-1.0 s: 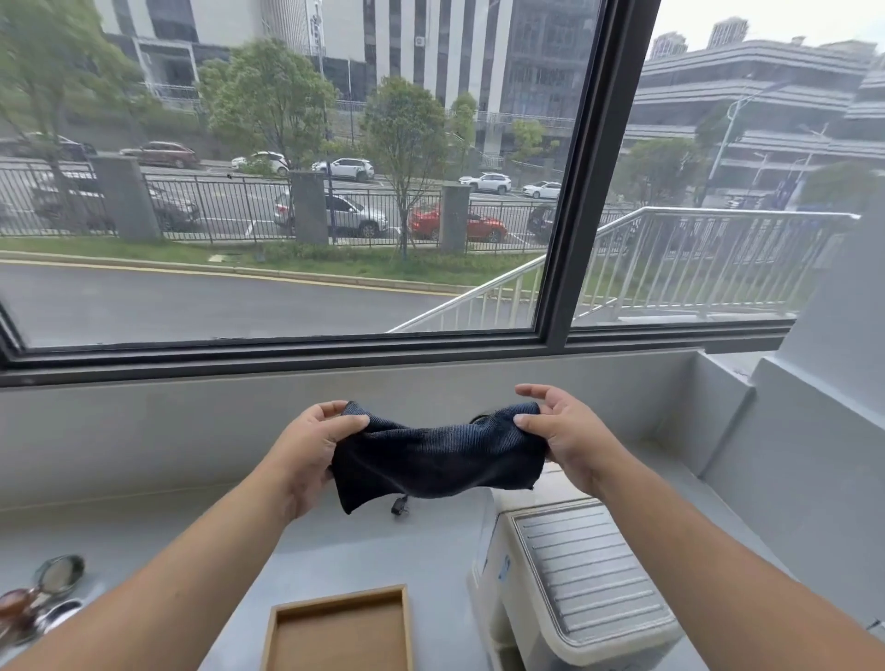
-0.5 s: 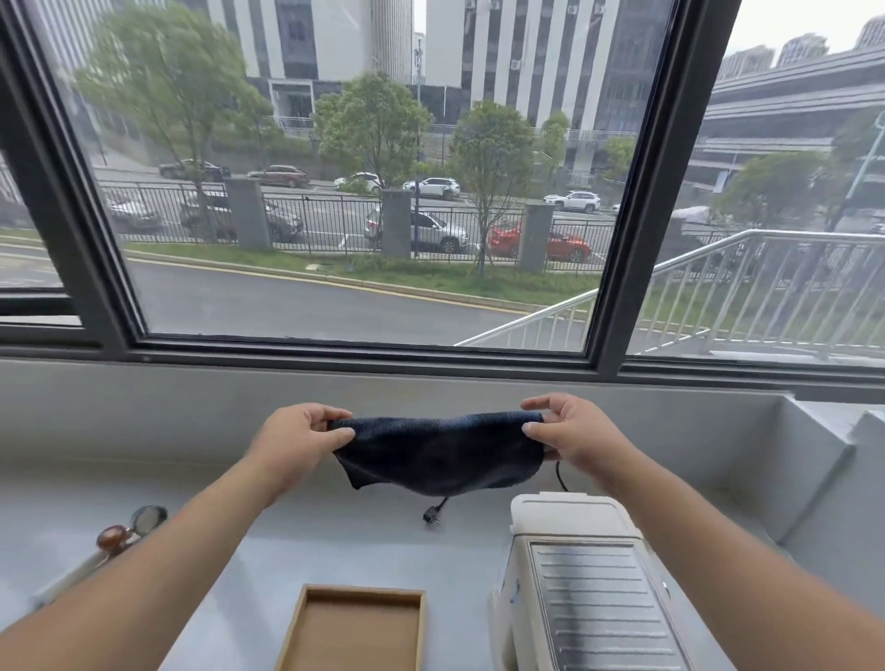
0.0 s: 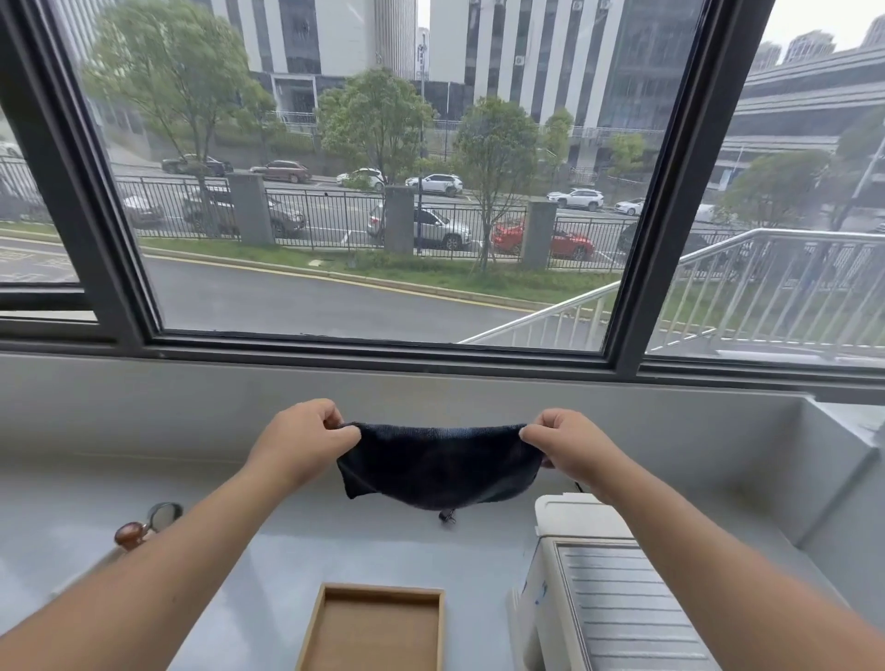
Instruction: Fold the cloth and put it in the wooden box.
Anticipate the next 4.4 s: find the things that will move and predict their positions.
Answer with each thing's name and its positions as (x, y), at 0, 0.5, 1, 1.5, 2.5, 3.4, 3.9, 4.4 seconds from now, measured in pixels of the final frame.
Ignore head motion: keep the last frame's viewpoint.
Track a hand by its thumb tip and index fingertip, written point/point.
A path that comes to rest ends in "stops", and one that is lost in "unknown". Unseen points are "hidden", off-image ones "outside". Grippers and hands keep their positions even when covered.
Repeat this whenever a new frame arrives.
dark blue cloth: (438, 465) (426, 462) (411, 479) (392, 500) (394, 475) (402, 472) (373, 540) (372, 615)
left hand: (348, 430)/(330, 443) (323, 453)/(308, 452) (390, 507)/(398, 462) (373, 429)/(396, 431) (363, 456)/(342, 406) (360, 473)/(359, 448) (331, 535)/(333, 524) (329, 614)/(327, 604)
right hand: (526, 437)/(538, 444) (482, 395)/(483, 405) (377, 378)/(383, 387) (455, 408)/(460, 457) (430, 459)/(417, 415) (433, 425)/(419, 422) (402, 545)/(397, 534) (408, 614)/(402, 609)

